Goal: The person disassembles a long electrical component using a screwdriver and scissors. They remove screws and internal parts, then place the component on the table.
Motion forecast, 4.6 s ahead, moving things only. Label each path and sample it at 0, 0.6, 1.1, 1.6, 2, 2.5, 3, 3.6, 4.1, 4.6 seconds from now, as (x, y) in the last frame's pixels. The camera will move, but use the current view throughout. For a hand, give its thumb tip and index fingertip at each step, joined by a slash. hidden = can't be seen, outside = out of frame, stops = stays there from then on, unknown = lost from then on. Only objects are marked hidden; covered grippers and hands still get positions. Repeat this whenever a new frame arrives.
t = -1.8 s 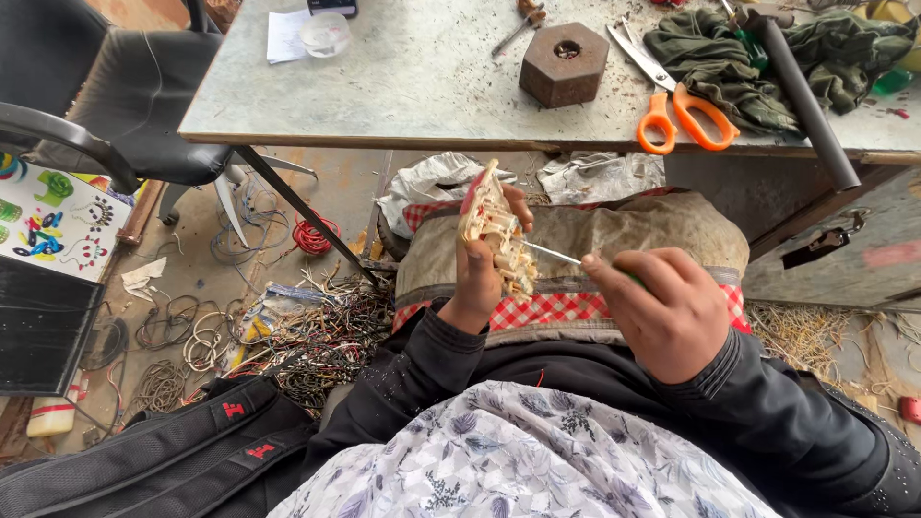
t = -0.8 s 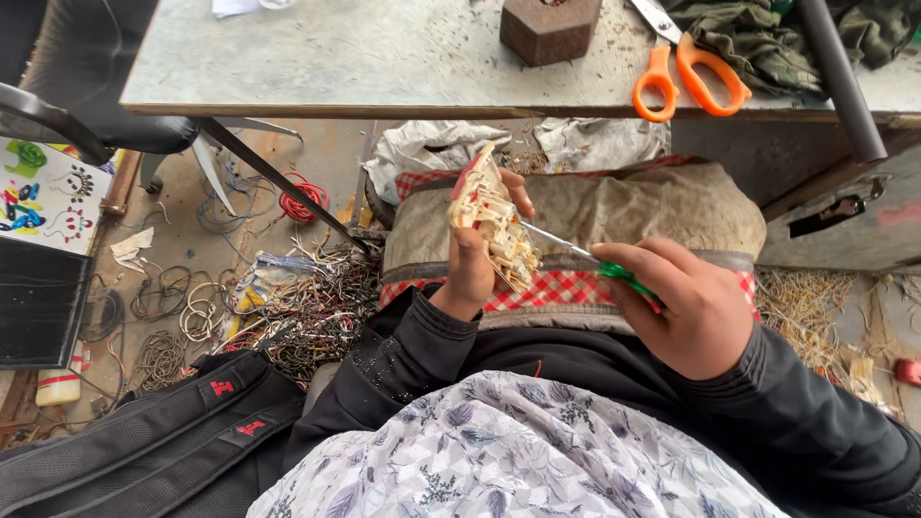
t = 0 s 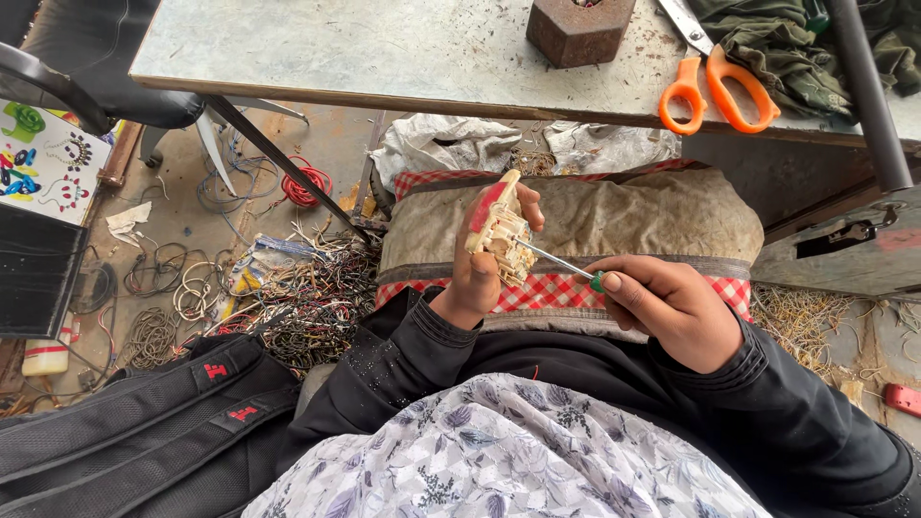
cream and red power strip housing: (501, 230) (580, 270) (582, 269) (588, 267) (587, 263) (480, 218) (482, 219) (502, 222) (582, 262) (602, 256)
green-handled screwdriver: (596, 281) (624, 317) (605, 326) (596, 329) (611, 323) (570, 282) (567, 282) (617, 273) (629, 277) (643, 284)
left hand: (474, 265)/(516, 179) (554, 313)/(596, 243) (561, 319)/(601, 240) (569, 313)/(602, 241) (570, 310)/(605, 240) (420, 224)/(502, 174) (426, 236)/(511, 181) (482, 259)/(528, 188) (572, 321)/(597, 230) (587, 311)/(620, 225)
right hand: (608, 280)/(585, 277) (593, 292)/(599, 273) (580, 296)/(586, 273) (594, 311)/(589, 287) (579, 297)/(584, 269) (580, 301)/(570, 268) (588, 293)/(558, 268) (603, 282)/(606, 255) (595, 281)/(587, 273) (614, 290)/(622, 271)

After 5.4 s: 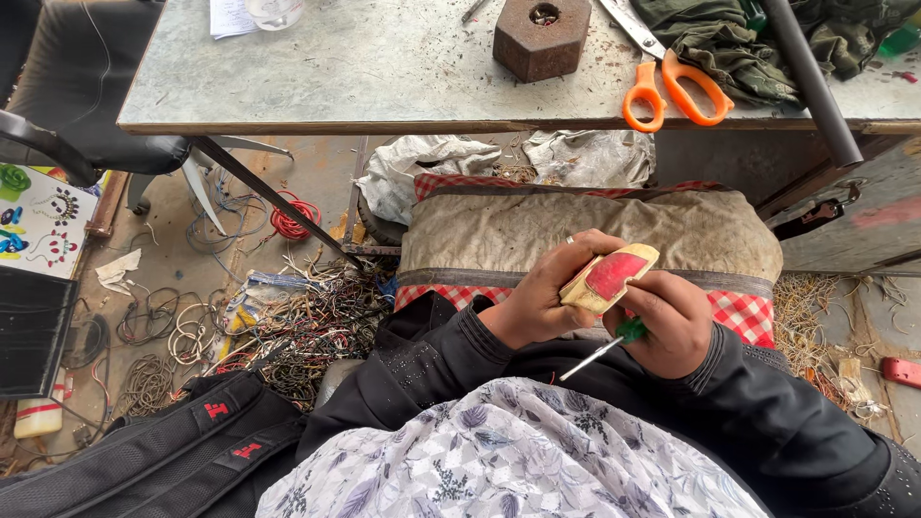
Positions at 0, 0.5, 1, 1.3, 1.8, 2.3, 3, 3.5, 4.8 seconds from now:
cream and red power strip housing: (609, 279) (597, 267) (581, 257) (581, 256) (522, 231) (488, 229) (495, 225) (552, 252) (522, 242)
green-handled screwdriver: (625, 335) (608, 327) (609, 311) (604, 316) (598, 293) (569, 282) (581, 262) (592, 280) (589, 267)
left hand: (587, 328)/(627, 249) (579, 318)/(610, 239) (564, 307)/(596, 230) (563, 306)/(592, 228) (509, 258)/(534, 189) (426, 229)/(521, 193) (436, 228)/(520, 192) (526, 287)/(576, 230) (485, 249)/(541, 195)
right hand: (604, 305)/(610, 285) (591, 298)/(599, 274) (588, 287)/(593, 266) (586, 287)/(588, 266) (582, 269)/(579, 245) (563, 309)/(557, 253) (584, 279)/(577, 252) (555, 297)/(572, 270) (568, 282)/(567, 278)

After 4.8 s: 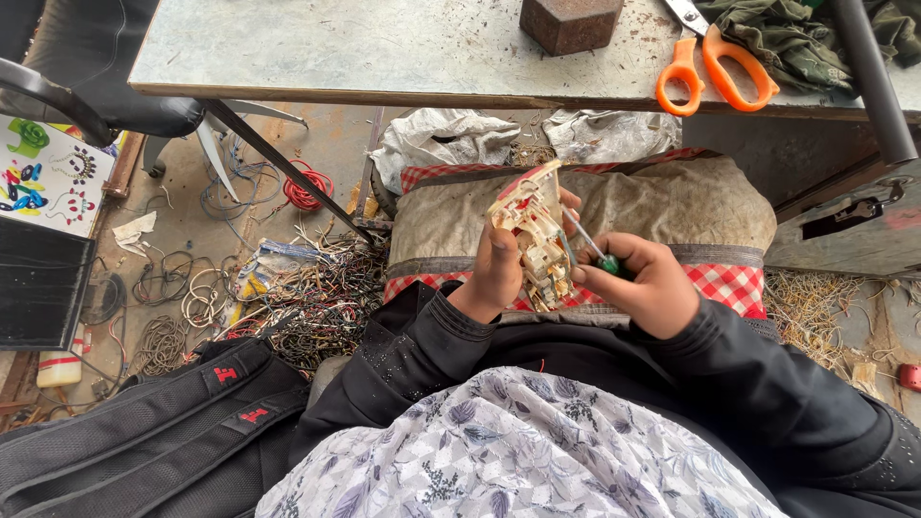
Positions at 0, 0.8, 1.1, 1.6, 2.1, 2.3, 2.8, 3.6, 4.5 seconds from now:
cream and red power strip housing: (535, 233) (456, 195) (465, 200) (480, 210) (485, 210) (492, 210) (504, 201) (535, 170) (536, 172)
green-handled screwdriver: (604, 260) (564, 284) (570, 281) (571, 287) (572, 282) (570, 278) (560, 270) (576, 254) (586, 270)
left hand: (496, 241)/(557, 182) (371, 182)/(463, 141) (390, 196)/(481, 154) (436, 234)/(498, 157) (457, 244)/(507, 164) (465, 246)/(518, 167) (492, 232)/(531, 179) (519, 204)/(533, 163) (515, 217)/(533, 157)
right hand: (582, 275)/(581, 271) (576, 300)/(549, 270) (583, 285)/(552, 270) (586, 282)/(552, 281) (590, 269)/(548, 281) (582, 282)/(554, 269) (578, 296)/(553, 258) (580, 253)/(563, 234) (595, 272)/(562, 248)

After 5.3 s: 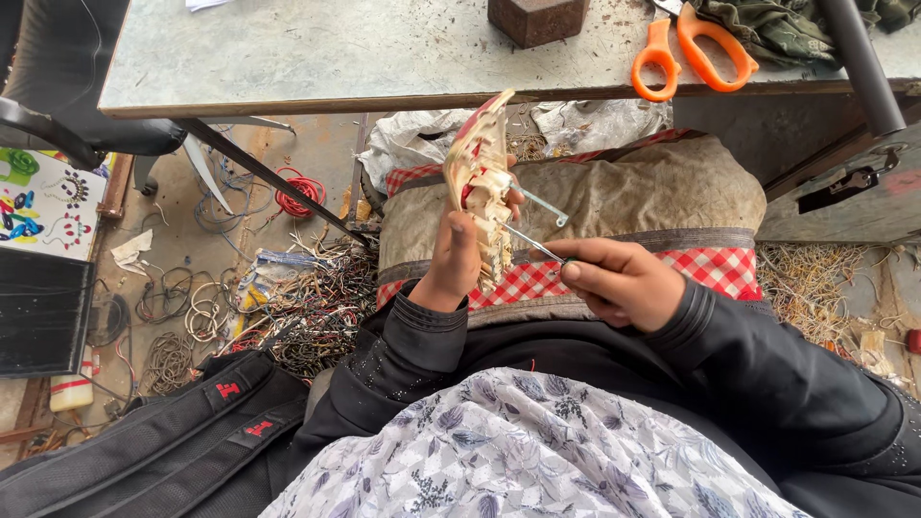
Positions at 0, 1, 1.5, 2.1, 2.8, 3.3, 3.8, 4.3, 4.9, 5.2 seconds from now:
cream and red power strip housing: (484, 190) (503, 185) (536, 163) (537, 168) (528, 165) (522, 164) stops
green-handled screwdriver: (564, 263) (579, 262) (600, 254) (605, 244) (602, 241) (597, 242) stops
left hand: (452, 221)/(503, 159) (481, 240)/(497, 153) (519, 218)/(529, 148) (520, 220)/(529, 150) (513, 214)/(521, 150) (507, 213)/(513, 149) stops
right hand: (570, 266)/(543, 244) (580, 268)/(554, 244) (606, 262)/(584, 241) (602, 257)/(610, 243) (602, 257)/(604, 231) (596, 257)/(600, 234) (594, 254)/(595, 227) (594, 260)/(590, 229) stops

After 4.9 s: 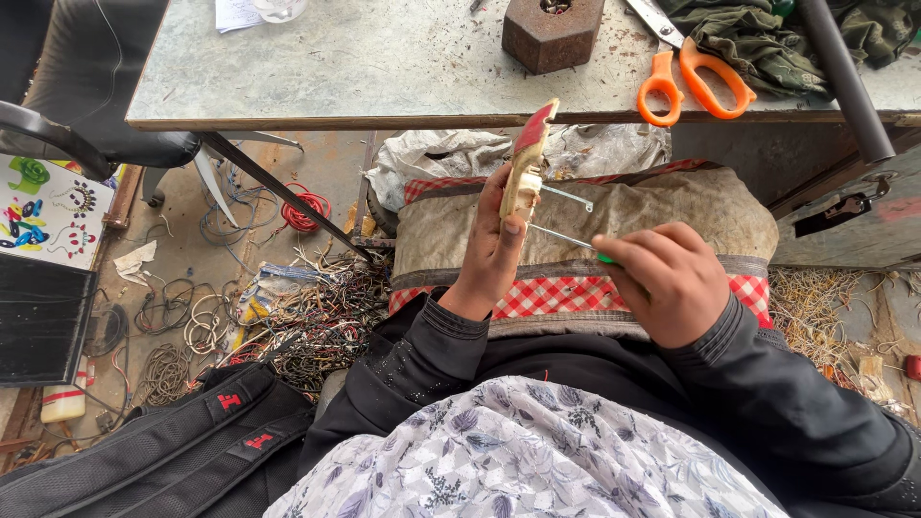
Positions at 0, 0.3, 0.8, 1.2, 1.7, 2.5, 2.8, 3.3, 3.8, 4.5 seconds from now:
cream and red power strip housing: (525, 176) (530, 178) (528, 177) (530, 175) (533, 173) (557, 219) (583, 214) (587, 219) (640, 249) (591, 215)
green-handled screwdriver: (600, 252) (603, 252) (603, 251) (602, 251) (601, 250) (606, 293) (605, 289) (626, 299) (696, 285) (614, 291)
left hand: (514, 219)/(524, 163) (518, 224)/(523, 165) (515, 223)/(520, 164) (517, 223)/(523, 164) (520, 221)/(520, 161) (528, 233)/(578, 194) (548, 244)/(577, 201) (553, 249)/(588, 208) (592, 282)/(633, 238) (560, 252)/(588, 203)
right hand: (606, 267)/(601, 237) (603, 265)/(598, 235) (602, 266)/(605, 240) (603, 264)/(602, 238) (607, 263)/(603, 239) (591, 280)/(588, 251) (593, 274)/(590, 250) (599, 277)/(601, 261) (648, 294)/(651, 287) (587, 285)/(587, 259)

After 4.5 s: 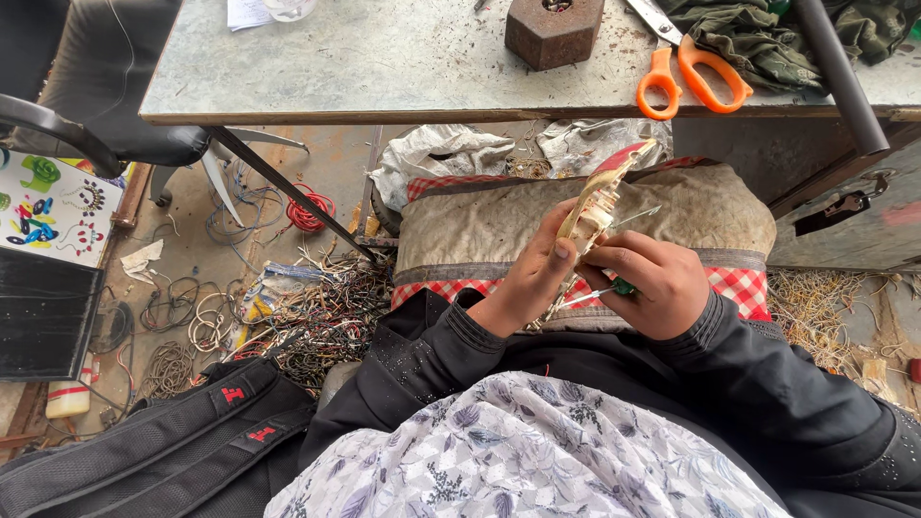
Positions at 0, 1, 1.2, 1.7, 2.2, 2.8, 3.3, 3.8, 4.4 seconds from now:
cream and red power strip housing: (593, 213) (592, 210) (587, 206) (587, 208) (580, 204) (474, 183) (486, 193) stops
green-handled screwdriver: (616, 288) (602, 297) (610, 284) (608, 284) (608, 285) (585, 263) (578, 271) (580, 279) (577, 278)
left hand: (562, 248)/(590, 201) (565, 241)/(594, 200) (559, 237)/(588, 197) (557, 236)/(589, 200) (551, 233)/(585, 198) (423, 184)/(496, 143) (433, 196)/(519, 157) stops
right hand: (588, 282)/(589, 256) (582, 278)/(579, 255) (584, 268)/(584, 247) (585, 266)/(586, 245) (586, 267)/(588, 248) (584, 283)/(573, 252) (581, 285)/(564, 261) (595, 270)/(562, 274) (594, 268)/(557, 280)

